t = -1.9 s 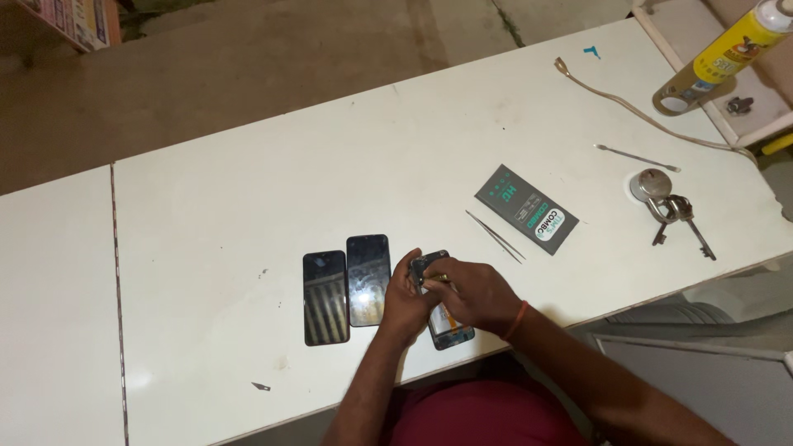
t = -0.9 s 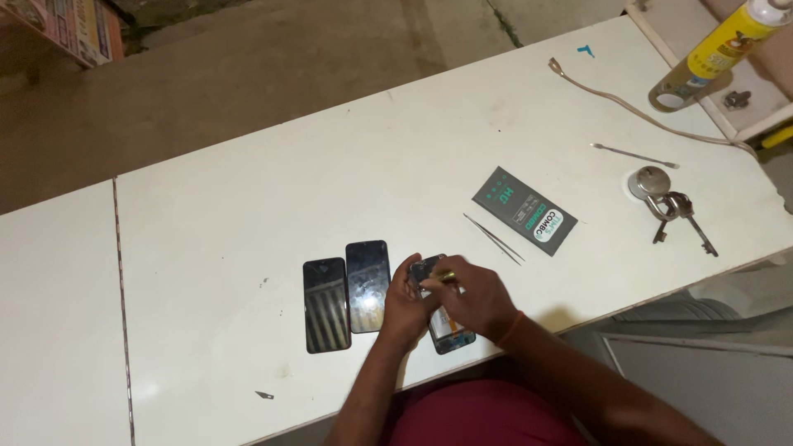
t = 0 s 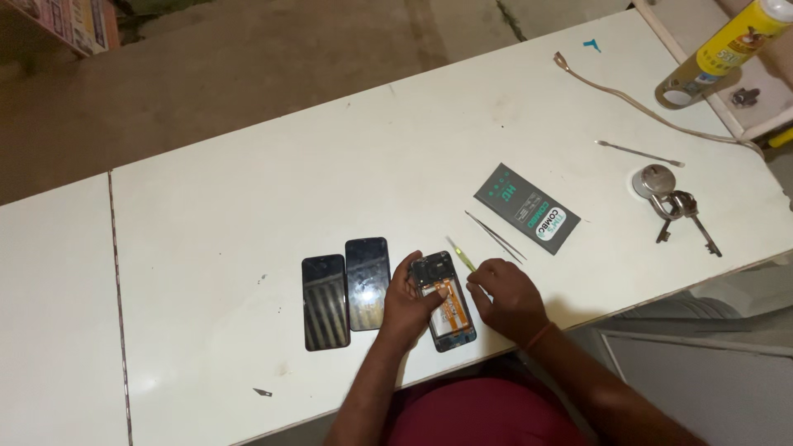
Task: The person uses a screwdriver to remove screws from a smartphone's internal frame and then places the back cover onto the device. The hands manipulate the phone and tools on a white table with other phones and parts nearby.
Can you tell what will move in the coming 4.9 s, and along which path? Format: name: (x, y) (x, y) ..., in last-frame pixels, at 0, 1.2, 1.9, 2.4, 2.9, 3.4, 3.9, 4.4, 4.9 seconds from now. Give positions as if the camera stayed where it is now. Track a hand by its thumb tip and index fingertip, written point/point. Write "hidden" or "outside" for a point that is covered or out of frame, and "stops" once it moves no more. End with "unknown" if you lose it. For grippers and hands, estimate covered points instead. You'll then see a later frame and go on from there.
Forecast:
black smartphone with open back: (444, 301) (478, 280) (492, 303) (489, 294) (490, 288) (519, 224) (507, 228) (500, 241) (516, 242)
yellow-green precision screwdriver: (466, 260) hidden hidden hidden hidden (474, 246) stops
gray COMBO packaging sleeve: (527, 208) (527, 208) (533, 208) (521, 200) (441, 244) (422, 265) (424, 281) (426, 283) (413, 275)
left hand: (446, 292)/(421, 255) (434, 268)/(413, 244) (522, 241)/(560, 181) (535, 229)/(530, 173) (462, 263)/(428, 227) (449, 288)/(406, 241) (459, 300)/(413, 246) (460, 300)/(414, 248) (452, 290)/(422, 241)
right hand: (472, 286)/(472, 280) (491, 290)/(474, 274) (497, 289)/(483, 281) (494, 290)/(484, 283) (498, 280)/(494, 271) (539, 222)/(515, 215) (525, 230)/(510, 209) (515, 246)/(497, 244) (541, 238)/(526, 236)

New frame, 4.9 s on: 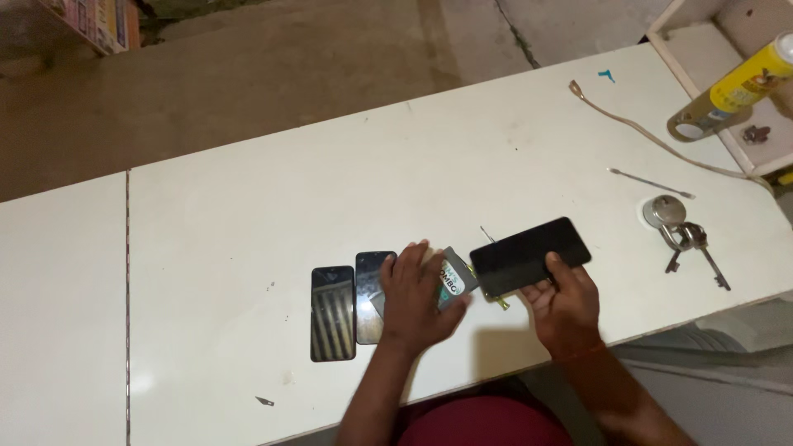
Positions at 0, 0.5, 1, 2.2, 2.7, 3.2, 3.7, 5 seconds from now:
black smartphone with open back: (529, 256) (455, 307) (445, 305) stops
left hand: (464, 302)/(436, 253) (453, 265)/(466, 268) (419, 268)/(432, 276) (429, 270)/(437, 274) stops
right hand: (554, 254)/(539, 252) (459, 308)/(455, 291) (458, 299)/(452, 302) (458, 297)/(474, 314) (460, 295)/(468, 308) (462, 296)/(469, 304) (462, 295)/(471, 305) (462, 298)/(476, 314)

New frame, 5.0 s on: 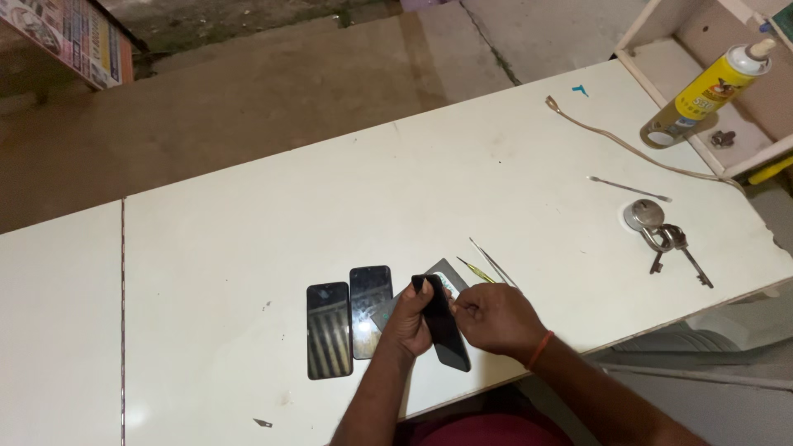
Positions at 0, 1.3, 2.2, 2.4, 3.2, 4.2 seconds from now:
right hand: (455, 310)/(469, 325) (454, 307)/(455, 302) stops

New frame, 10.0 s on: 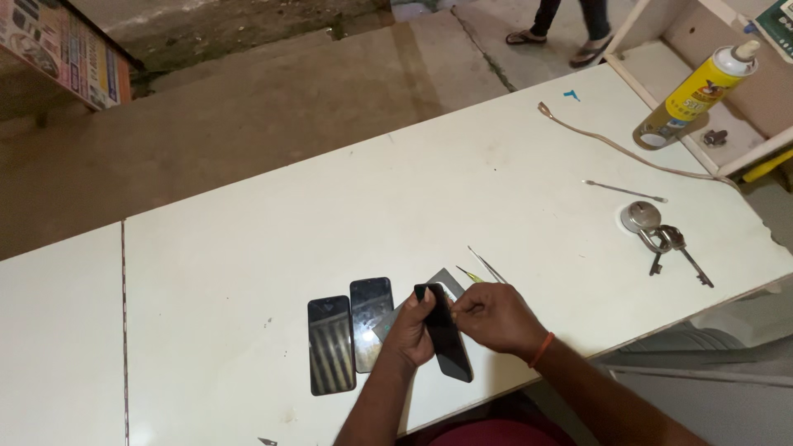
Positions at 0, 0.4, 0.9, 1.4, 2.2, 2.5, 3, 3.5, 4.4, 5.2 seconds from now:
black smartphone with open back: (445, 332) (444, 332) (446, 333) (446, 334) (446, 333) (446, 332) (446, 332) (450, 328) (456, 319) (418, 332)
left hand: (429, 291)/(437, 296) (428, 292)/(436, 296) (429, 294)/(435, 297) (429, 294)/(436, 298) (429, 295)/(436, 298) (427, 294)/(438, 299) (424, 294)/(430, 296) (430, 290)/(441, 291) (418, 277)/(456, 277) (383, 281)/(430, 285)
right hand: (455, 317)/(457, 316) (454, 316)/(456, 315) (455, 317)/(457, 316) (456, 317)/(457, 318) (456, 317)/(458, 316) (458, 315)/(461, 315) (457, 309)/(463, 311) (461, 312)/(461, 308) (479, 314)/(471, 304) (455, 365)/(447, 360)

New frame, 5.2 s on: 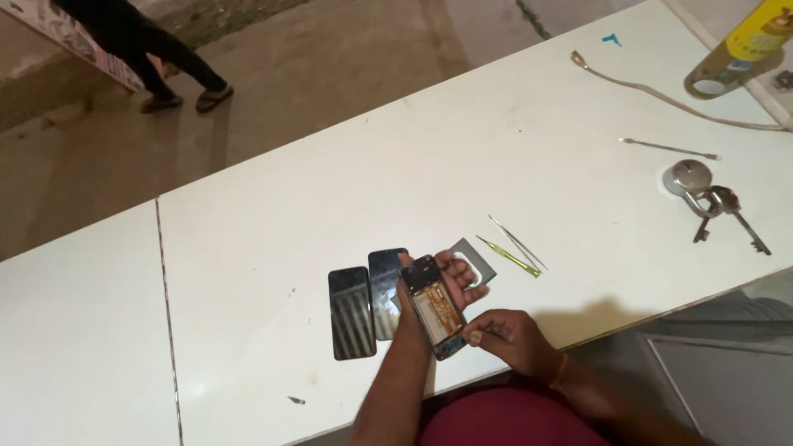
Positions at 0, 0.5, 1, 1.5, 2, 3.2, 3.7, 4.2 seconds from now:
black smartphone with open back: (435, 306) (436, 308) (436, 308) (437, 308) (450, 308) (475, 295) stops
left hand: (399, 255)/(446, 259) (397, 253)/(460, 245) (398, 253)/(460, 244) (398, 251)/(460, 242) (415, 251)/(448, 267) (443, 259)/(457, 245) stops
right hand: (474, 339)/(466, 334) (473, 342)/(467, 339) (474, 342)/(468, 341) (473, 341)/(467, 341) (483, 324)/(475, 323) (489, 305)/(470, 298) (500, 302)/(479, 301) (497, 299)/(476, 300)

